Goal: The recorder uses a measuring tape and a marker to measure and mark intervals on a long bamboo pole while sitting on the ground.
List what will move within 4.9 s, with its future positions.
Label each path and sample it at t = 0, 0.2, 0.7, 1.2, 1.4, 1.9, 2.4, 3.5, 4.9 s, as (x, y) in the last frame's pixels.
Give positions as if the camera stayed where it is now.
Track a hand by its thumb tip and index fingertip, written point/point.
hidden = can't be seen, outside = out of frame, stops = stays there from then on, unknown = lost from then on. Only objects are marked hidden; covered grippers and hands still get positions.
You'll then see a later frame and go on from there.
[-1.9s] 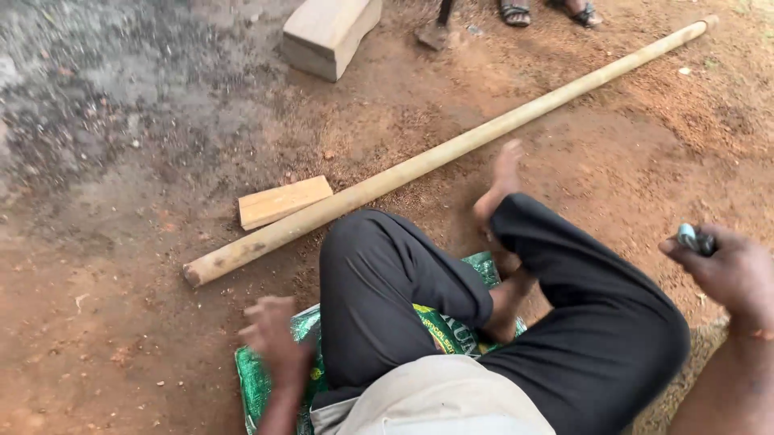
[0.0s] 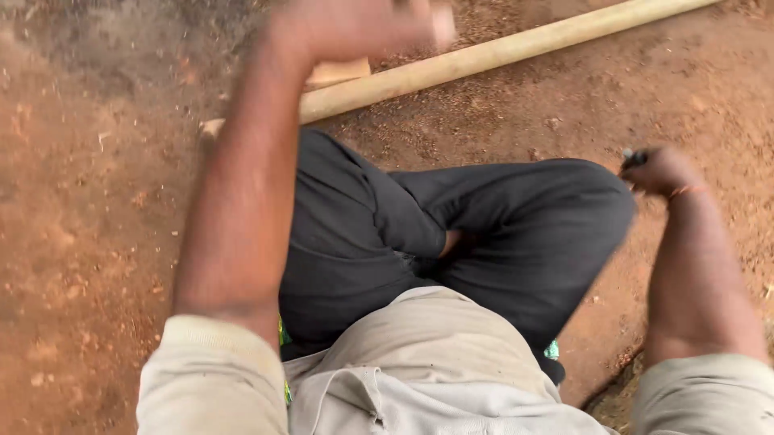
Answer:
long bamboo pole: (484, 58) (484, 58) (474, 65) (463, 76) (457, 80) (503, 76) (490, 94) (558, 104) (462, 101)
small wooden block: (339, 71) (339, 71) (339, 71) outside (453, 86) (429, 75) stops
blue and white measuring tape: (629, 155) hidden hidden hidden hidden hidden hidden hidden (581, 221)
black marker with blue tip: (636, 160) hidden hidden hidden hidden hidden hidden (580, 257) (580, 257)
left hand: (433, 85)/(425, 44) (369, 61)/(359, 29) (286, 146)/(274, 107) (254, 157)/(246, 137) (254, 142)/(245, 113) (361, 129)/(362, 100) (434, 127)/(417, 82) (394, 163)/(389, 132) (469, 130)/(462, 76)
right hand: (619, 176)/(629, 174) (602, 169)/(622, 147) (408, 82)/(405, 51) (401, 55)/outside (479, 113)/(474, 67) (441, 159)/(463, 133) (555, 152)/(576, 126) (499, 136)/(508, 102) unknown

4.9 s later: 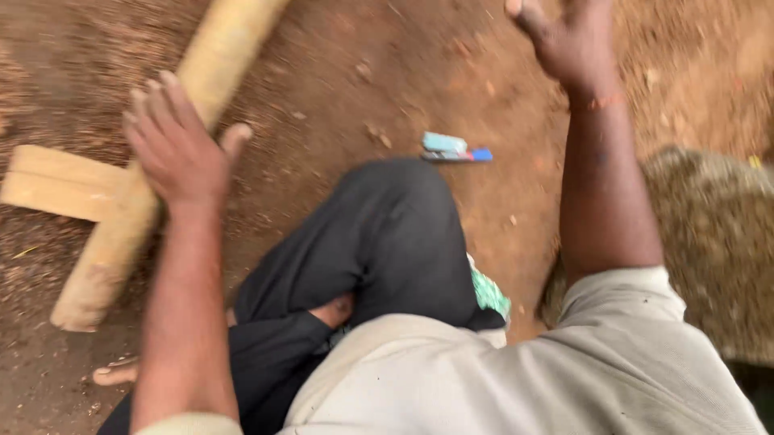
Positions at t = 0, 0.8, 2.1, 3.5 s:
long bamboo pole: (200, 97) (186, 72) outside outside
blue and white measuring tape: (444, 144) (505, 126) (380, 152) (335, 139)
black marker with blue tip: (450, 156) (450, 156) (494, 124) outside
blue marker cap: (481, 155) hidden hidden outside
left hand: (244, 129)/(159, 77) (145, 219)/(53, 194) (296, 211)/(270, 167) (255, 367)/(244, 364)

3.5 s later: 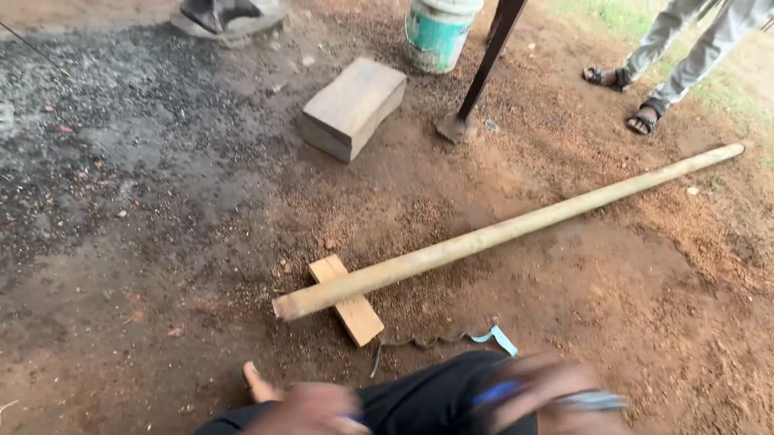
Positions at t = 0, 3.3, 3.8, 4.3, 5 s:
black marker with blue tip: (574, 400) hidden (369, 316) (306, 297) (309, 302)
blue marker cap: (493, 394) hidden (185, 303) (186, 294) (192, 294)
right hand: (565, 417)/(505, 407) (601, 232)/(572, 232) (328, 328)/(329, 322) (277, 304)/(272, 297) (279, 307)/(275, 302)

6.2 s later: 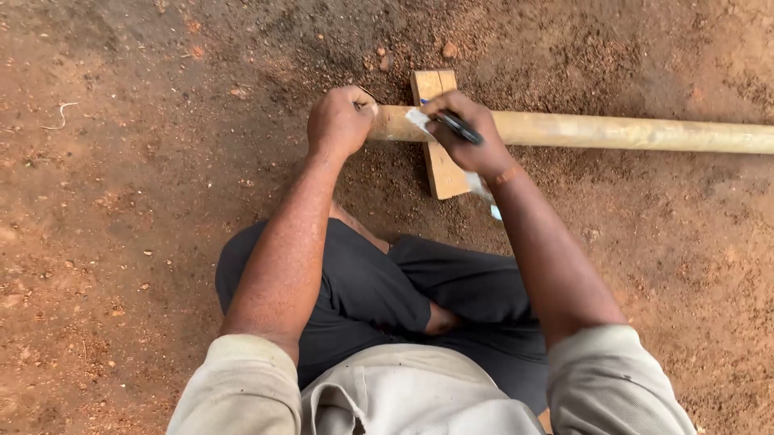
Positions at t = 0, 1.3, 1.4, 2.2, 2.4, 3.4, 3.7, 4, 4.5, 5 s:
blue and white measuring tape: (472, 181) (474, 127) (491, 129) (470, 130) (457, 131) (456, 133) (450, 132) (447, 132) (501, 142) (460, 200)
black marker with blue tip: (456, 126) (515, 118) (545, 123) (541, 128) (534, 125) (574, 118) (556, 113) (546, 112) (566, 126) (545, 133)
left hand: (373, 111)/(371, 110) (396, 165)/(393, 123) (396, 169)/(391, 127) (378, 175)/(378, 129) (431, 152)/(429, 147) (482, 151)/(500, 128) (486, 152)/(504, 127) (485, 152)/(502, 127) (490, 135)/(494, 114) (472, 218)/(467, 215)
right hand: (430, 127)/(430, 112) (484, 130)/(491, 117) (509, 132)/(517, 120) (520, 132)/(528, 112) (515, 131)/(524, 111) (547, 105)/(553, 90) (526, 117)/(526, 111) (519, 116)/(518, 110) (537, 125)/(540, 115) (519, 136)/(521, 125)

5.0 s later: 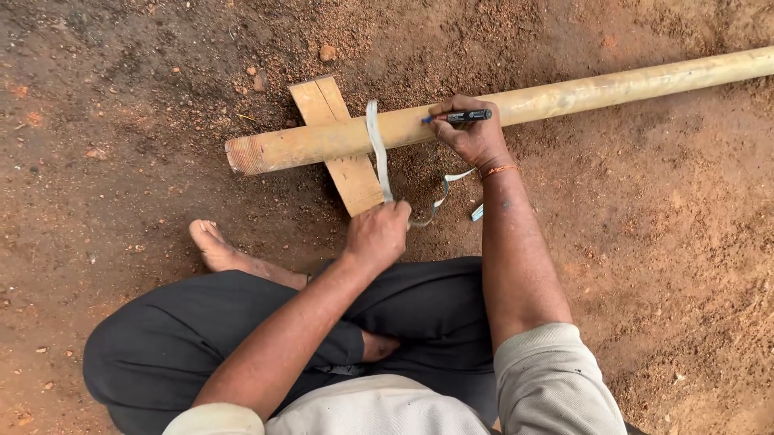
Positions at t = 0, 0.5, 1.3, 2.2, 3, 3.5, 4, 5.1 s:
long bamboo pole: (514, 106) (514, 106) (563, 92) (324, 110) (386, 83) stops
blue and white measuring tape: (393, 199) (461, 188) (504, 198) (482, 184) (351, 261) (506, 269) (352, 221) (142, 182)
black marker with blue tip: (461, 116) (464, 153) (539, 226) (538, 201) (397, 286) (596, 287) (379, 229) (166, 176)
blue marker cap: hidden (411, 169) hidden hidden hidden (317, 253) (322, 209) hidden
left hand: (405, 220)/(398, 219) (433, 172)/(422, 170) (288, 148)/(287, 126) outside (343, 276)/(338, 261) (342, 269)/(342, 258) (340, 214)/(336, 205) (136, 175)/(157, 185)
right hand: (434, 125)/(434, 112) (430, 161)/(422, 144) (543, 216)/(544, 202) (545, 192)/(545, 180) (388, 263)/(366, 245) (594, 264)/(594, 251) (344, 225)/(345, 209) (149, 185)/(142, 164)

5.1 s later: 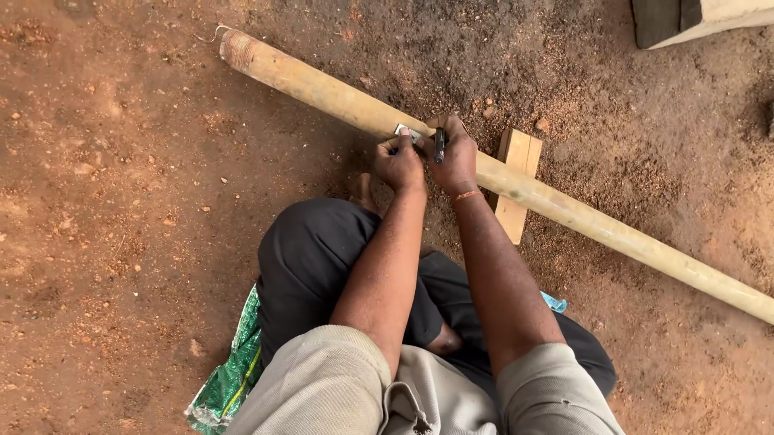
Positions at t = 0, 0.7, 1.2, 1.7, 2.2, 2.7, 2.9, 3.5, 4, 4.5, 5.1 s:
blue and white measuring tape: (410, 135) (475, 162) (479, 155) (474, 153) (474, 154) (496, 173) (509, 173) (485, 168) (476, 163) (474, 164) (461, 191)
black marker with blue tip: (439, 144) (554, 201) (560, 191) (537, 194) (535, 190) (530, 191) (536, 190) (533, 197) (553, 173) (539, 165) (545, 177)
left hand: (404, 128)/(404, 143) (384, 115)/(384, 130) (391, 108)/(390, 123) (391, 113)/(391, 126) (391, 114)/(391, 125) (416, 120)/(407, 126) (495, 182)/(506, 173) (473, 192)/(500, 174) (478, 193)/(498, 173) (479, 195)/(497, 174) (470, 244)/(464, 244)
right hand: (420, 141)/(433, 127) (568, 181)/(557, 182) (552, 186)/(566, 175) (543, 194)/(535, 180) (513, 181)/(535, 188) (508, 183)/(537, 182) (519, 178)/(543, 183) (516, 182)/(537, 186) (530, 168)/(529, 158) (518, 168)/(517, 162) (521, 176)/(526, 167)

